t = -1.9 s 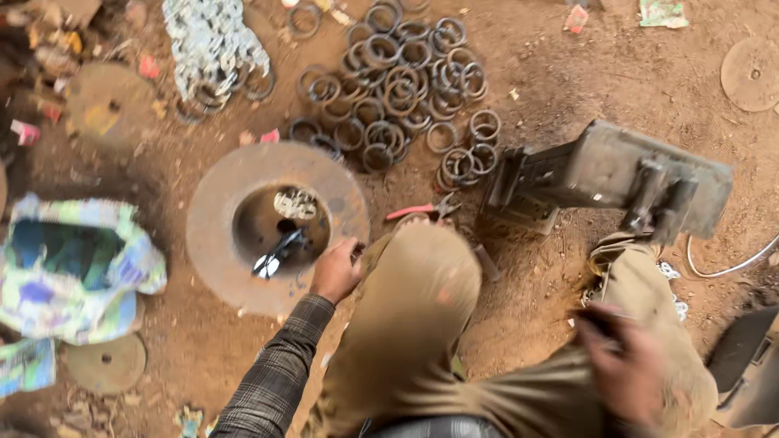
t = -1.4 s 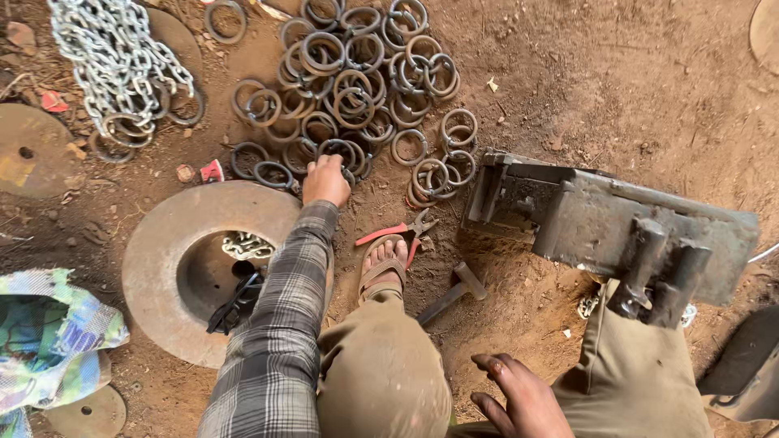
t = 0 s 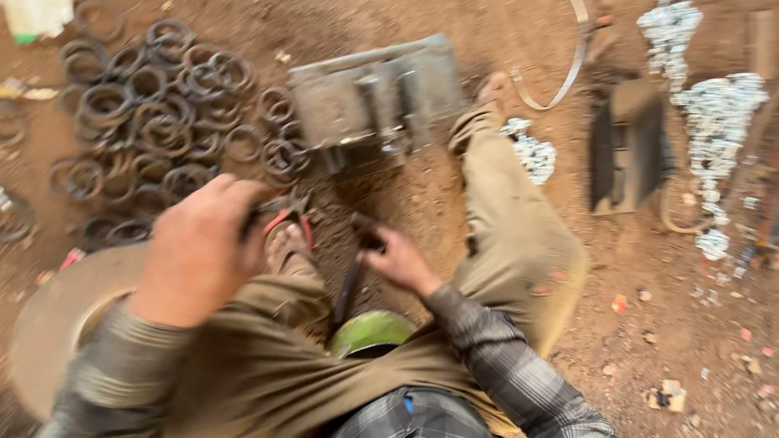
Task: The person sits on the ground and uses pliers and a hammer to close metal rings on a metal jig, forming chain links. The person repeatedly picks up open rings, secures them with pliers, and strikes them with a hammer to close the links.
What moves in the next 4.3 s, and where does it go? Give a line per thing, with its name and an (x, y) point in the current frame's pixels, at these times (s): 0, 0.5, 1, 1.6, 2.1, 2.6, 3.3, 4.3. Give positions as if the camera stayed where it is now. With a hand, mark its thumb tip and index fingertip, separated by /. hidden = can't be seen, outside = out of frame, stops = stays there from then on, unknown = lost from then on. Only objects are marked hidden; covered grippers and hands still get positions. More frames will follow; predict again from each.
dark steel ring piece: (259, 215) (208, 217) (213, 219) (224, 189) (296, 222) (355, 231) (348, 221) (364, 218)
red-handled pliers: (295, 213) (295, 213) (295, 221) (325, 203) (379, 239) (401, 276) (385, 273) (381, 260)
left hand: (259, 224)/(262, 195) (206, 231)/(199, 205) (208, 243)/(205, 215) (200, 188)/(205, 160) (272, 183)/(278, 162) (324, 209)/(326, 191) (329, 207)/(330, 189) (346, 204)/(346, 189)
right hand: (355, 253)/(354, 228) (311, 245)/(321, 233) (303, 236)/(316, 230) (325, 214)/(336, 207) (389, 267)/(384, 236) (413, 295)/(387, 259) (402, 313)/(378, 278) (396, 296)/(379, 257)

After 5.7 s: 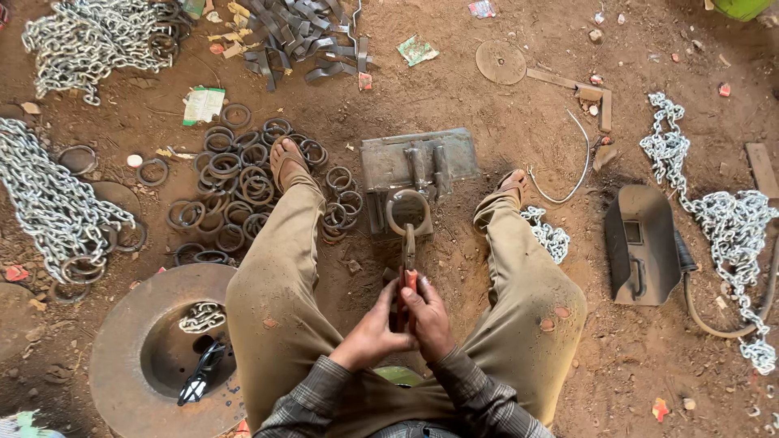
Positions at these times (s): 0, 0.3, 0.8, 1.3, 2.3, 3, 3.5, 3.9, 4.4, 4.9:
dark steel ring piece: (408, 213) (416, 220) (422, 217) (426, 243) (424, 211) stops
red-handled pliers: (408, 270) (406, 276) (391, 268) (383, 287) (387, 256) (390, 256) stops
hammer: (376, 326) (376, 326) (376, 326) (393, 288) (497, 252) (487, 215) (458, 221) (484, 211) (473, 218) (457, 223)
left hand: (419, 340)/(404, 274) (405, 323)/(394, 271) (377, 308)/(379, 269) (362, 323)/(372, 278) (364, 293)/(369, 257) (365, 294)/(372, 258) (366, 294)/(373, 260) (370, 292)/(374, 263) (371, 294)/(375, 266) (375, 290)/(375, 254)
right hand: (408, 289)/(401, 276) (398, 296)/(397, 278) (389, 295)/(390, 297) (368, 294)/(373, 300) (492, 282)/(491, 273) (497, 245)/(493, 240) (484, 242)/(481, 247) (497, 247)/(493, 241) (495, 247)/(492, 242) (477, 252)/(478, 249)

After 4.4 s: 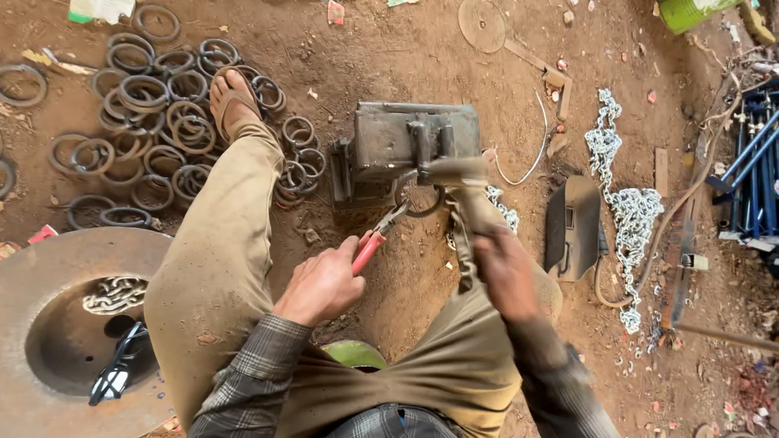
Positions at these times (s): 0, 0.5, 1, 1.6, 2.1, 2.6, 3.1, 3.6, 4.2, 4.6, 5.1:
dark steel ring piece: (419, 193) (417, 191) (414, 186) (410, 163) (412, 168) (415, 159) stops
red-handled pliers: (376, 237) (374, 236) (370, 231) (386, 219) (387, 220) (387, 214) (388, 210) (384, 217) stops
hammer: (473, 209) (453, 212) (455, 263) (455, 236) (426, 207) (691, 237) (515, 163) (442, 192) (471, 169) (495, 178) (674, 232)
left hand: (351, 280)/(353, 247) (353, 275)/(350, 232) (350, 273)/(343, 227) (382, 267)/(356, 228) (388, 269)/(363, 232) (385, 266)/(357, 224) (389, 253)/(365, 226) (382, 240)/(362, 212) (387, 256)/(364, 219) (379, 264)/(359, 228) (384, 264)/(364, 231)
right hand: (487, 240)/(481, 232) (468, 243)/(463, 236) (456, 278)/(449, 274) (455, 262)/(447, 257) (434, 242)/(429, 238) (587, 267)/(567, 225) (513, 225)/(501, 242) (453, 224)/(447, 234) (473, 223)/(457, 236) (472, 239)/(469, 222) (610, 255)/(571, 242)

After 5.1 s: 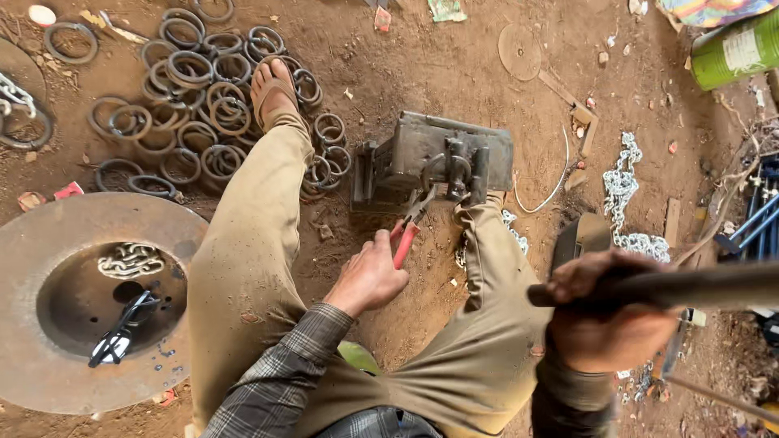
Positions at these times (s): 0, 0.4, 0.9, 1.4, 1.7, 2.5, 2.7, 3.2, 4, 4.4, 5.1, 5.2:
dark steel ring piece: (444, 174) (440, 173) (441, 215) (442, 260) (440, 260) (320, 268) (328, 277) (347, 278) (489, 330) (433, 284) (430, 277) (425, 278)
red-handled pliers: (409, 226) (403, 223) (387, 245) (364, 269) (352, 271) (316, 277) stops
hammer: (700, 287) (484, 246) (403, 279) (373, 270) stops
short silver chain: hidden hidden hidden hidden hidden hidden hidden (495, 290) (596, 310) (486, 267) (376, 256) (380, 250)
left hand: (398, 272)/(382, 237) (391, 263)/(376, 219) (358, 285)/(365, 234) (354, 289)/(358, 271) (376, 280)/(368, 247) (333, 275)/(330, 265) (341, 283)/(338, 273) (355, 283)/(353, 271) (494, 355)/(511, 318) (442, 294)/(445, 281) (425, 281)/(414, 279) (424, 282)/(414, 275)
right hand: (635, 300)/(596, 281) (473, 275)/(453, 273) (393, 285)/(403, 283) (445, 241)/(448, 229) (439, 249)/(434, 239) (468, 267)/(475, 271) (467, 265)/(468, 269) (513, 290)/(513, 296) (679, 333)/(661, 321) (538, 267)/(524, 258) (430, 286)/(425, 266) (424, 284)/(419, 266)

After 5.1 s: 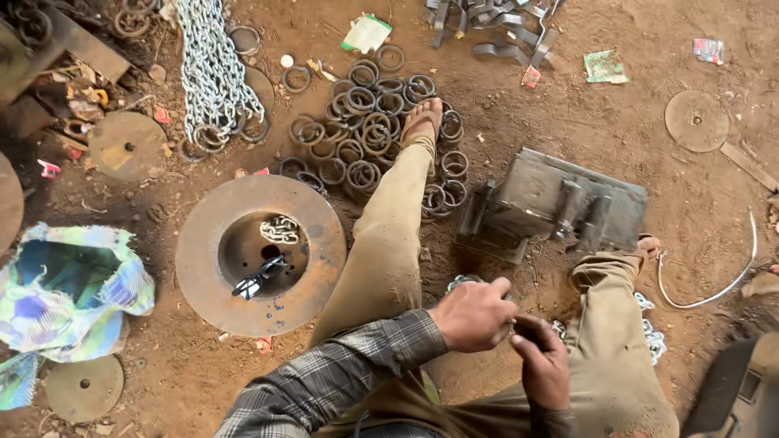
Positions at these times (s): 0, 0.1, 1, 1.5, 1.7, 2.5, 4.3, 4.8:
dark steel ring piece: (516, 326) (510, 324) (495, 310) (447, 296) (432, 286) (411, 291) (499, 269) (492, 280)
short silver chain: (465, 286) (470, 281) (504, 293) (492, 286) (483, 284) (463, 280) (475, 311) (485, 283)
short silver chain: hidden hidden hidden hidden hidden (572, 368) hidden (536, 329)
left hand: (508, 325)/(497, 319) (506, 324)/(498, 315) (493, 316)/(508, 293) (454, 306)/(466, 287) (440, 294)/(444, 277) (410, 299)/(417, 288) (505, 269)/(514, 257) (500, 282)/(509, 270)
right hand: (516, 338)/(516, 316) (508, 332)/(508, 313) (508, 325)/(499, 327) (623, 397)/(622, 389) (697, 421)/(693, 414) (554, 352)/(562, 359) unknown

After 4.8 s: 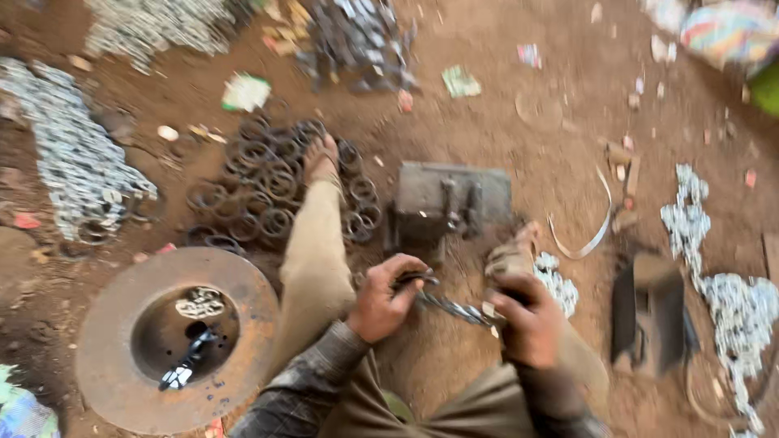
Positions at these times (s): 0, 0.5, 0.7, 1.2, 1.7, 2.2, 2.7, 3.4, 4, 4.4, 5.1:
dark steel ring piece: (411, 281) (418, 285) (415, 293) (415, 301) (412, 300) (457, 299) (487, 294) (538, 302) (611, 337) (634, 325) (555, 285)
short silver chain: (408, 287) (409, 261) (411, 265) (410, 273) (412, 271) (423, 284) (440, 261) (458, 259) (497, 297) (508, 290) (478, 272)
short silver chain: (463, 311) (491, 289) (494, 293) (497, 299) (499, 299) (438, 289) (456, 268) (471, 267) (506, 301) (518, 296) (488, 276)
left hand: (419, 280)/(423, 268) (424, 289)/(426, 280) (420, 292)/(423, 282) (420, 300)/(421, 301) (414, 303)/(418, 297) (411, 288)/(413, 270) (379, 324)/(375, 321) (347, 291)/(342, 292) (343, 294)/(336, 298) (345, 298)/(335, 299) (359, 308)/(358, 315)
right hand: (500, 298)/(501, 285) (436, 300)/(445, 295) (430, 298)/(440, 297) (425, 297)/(434, 298) (426, 306)/(427, 300) (451, 308)/(456, 296) (495, 315)/(500, 310) (556, 321)/(560, 317) (620, 347)/(633, 342) (632, 344)/(642, 335) (579, 310)/(581, 302)

